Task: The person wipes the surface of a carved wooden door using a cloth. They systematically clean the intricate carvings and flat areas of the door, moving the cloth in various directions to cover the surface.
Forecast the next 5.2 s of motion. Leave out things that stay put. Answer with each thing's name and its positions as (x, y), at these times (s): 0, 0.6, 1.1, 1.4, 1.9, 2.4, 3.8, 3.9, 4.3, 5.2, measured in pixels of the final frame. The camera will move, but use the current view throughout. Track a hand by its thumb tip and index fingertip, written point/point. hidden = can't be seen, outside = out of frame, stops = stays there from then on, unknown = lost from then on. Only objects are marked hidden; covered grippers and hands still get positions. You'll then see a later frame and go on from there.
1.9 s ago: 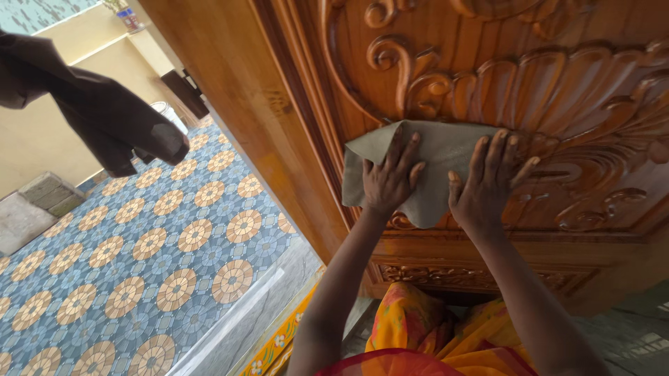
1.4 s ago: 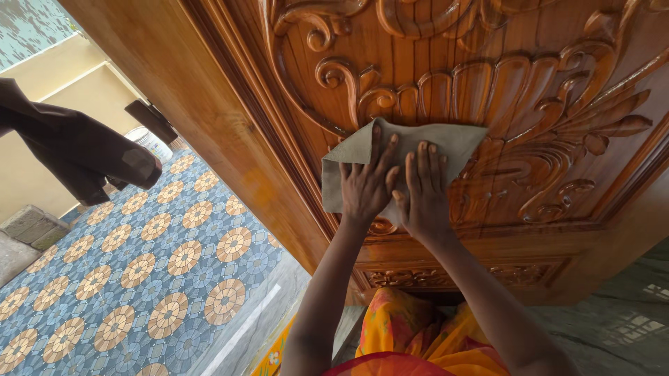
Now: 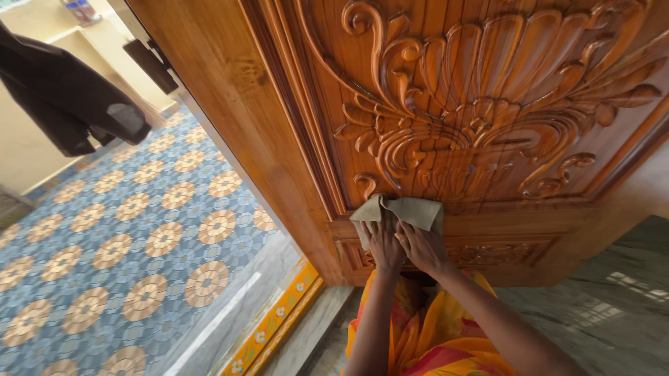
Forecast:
grey-green cleaning cloth: (397, 217) (412, 201) (453, 199) (489, 198) (482, 199) (519, 193) (492, 195) (509, 203) (524, 207) (511, 204)
left hand: (400, 225)/(387, 207) (407, 216)/(398, 193) (451, 209)/(453, 184) (492, 213)/(490, 188) (494, 215)/(474, 186) (528, 211)/(516, 178) (492, 212)/(475, 190) (509, 220)/(497, 200) (518, 230)/(516, 207) (505, 229)/(499, 205)
right hand: (397, 234)/(400, 216) (411, 218)/(421, 193) (455, 212)/(477, 190) (490, 218)/(508, 189) (495, 218)/(501, 190) (533, 208)/(541, 178) (506, 218)/(528, 183) (519, 221)/(537, 186) (518, 224)/(532, 193) (517, 227)/(525, 193)

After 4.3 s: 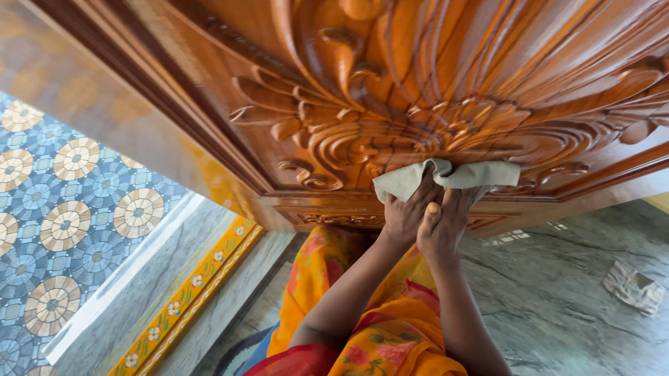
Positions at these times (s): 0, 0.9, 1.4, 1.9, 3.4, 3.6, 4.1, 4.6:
grey-green cleaning cloth: (446, 179) (434, 174) (451, 173) (387, 176) (401, 186) (401, 184) (408, 169) (407, 173)
left hand: (438, 198)/(440, 173) (426, 195)/(424, 170) (445, 200)/(445, 168) (387, 192)/(381, 166) (392, 203)/(383, 176) (395, 203)/(383, 177) (398, 188)/(382, 156) (400, 190)/(389, 164)
right hand: (434, 207)/(456, 168) (431, 211)/(448, 167) (445, 209)/(467, 168) (366, 207)/(389, 169) (395, 207)/(426, 185) (398, 205)/(425, 183) (407, 182)/(434, 155) (407, 190)/(429, 169)

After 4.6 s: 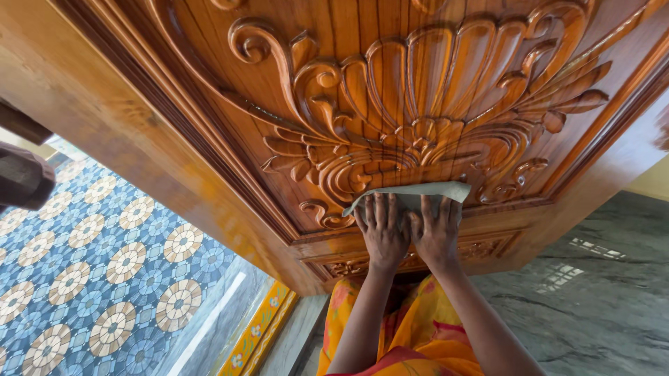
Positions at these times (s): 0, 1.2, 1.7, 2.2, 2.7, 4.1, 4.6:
grey-green cleaning cloth: (408, 198) (411, 200) (412, 201) (412, 222) (417, 200) (411, 227) (403, 225)
left hand: (406, 215)/(390, 193) (400, 216)/(387, 192) (404, 216)/(381, 197) (409, 233)/(390, 214) (410, 214)/(393, 191) (402, 238)/(386, 220) (409, 235)/(385, 220)
right hand: (411, 213)/(424, 191) (421, 204)/(441, 180) (424, 203)/(446, 181) (418, 227)/(437, 205) (419, 205)/(446, 180) (413, 233)/(435, 212) (414, 236)/(418, 217)

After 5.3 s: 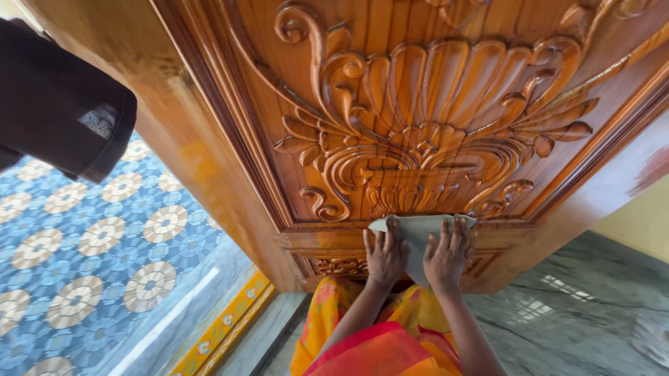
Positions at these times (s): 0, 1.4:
grey-green cleaning cloth: (419, 236) (395, 242)
left hand: (405, 239)/(395, 220) (399, 246)/(372, 233)
right hand: (431, 237)/(444, 219) (407, 254)/(410, 237)

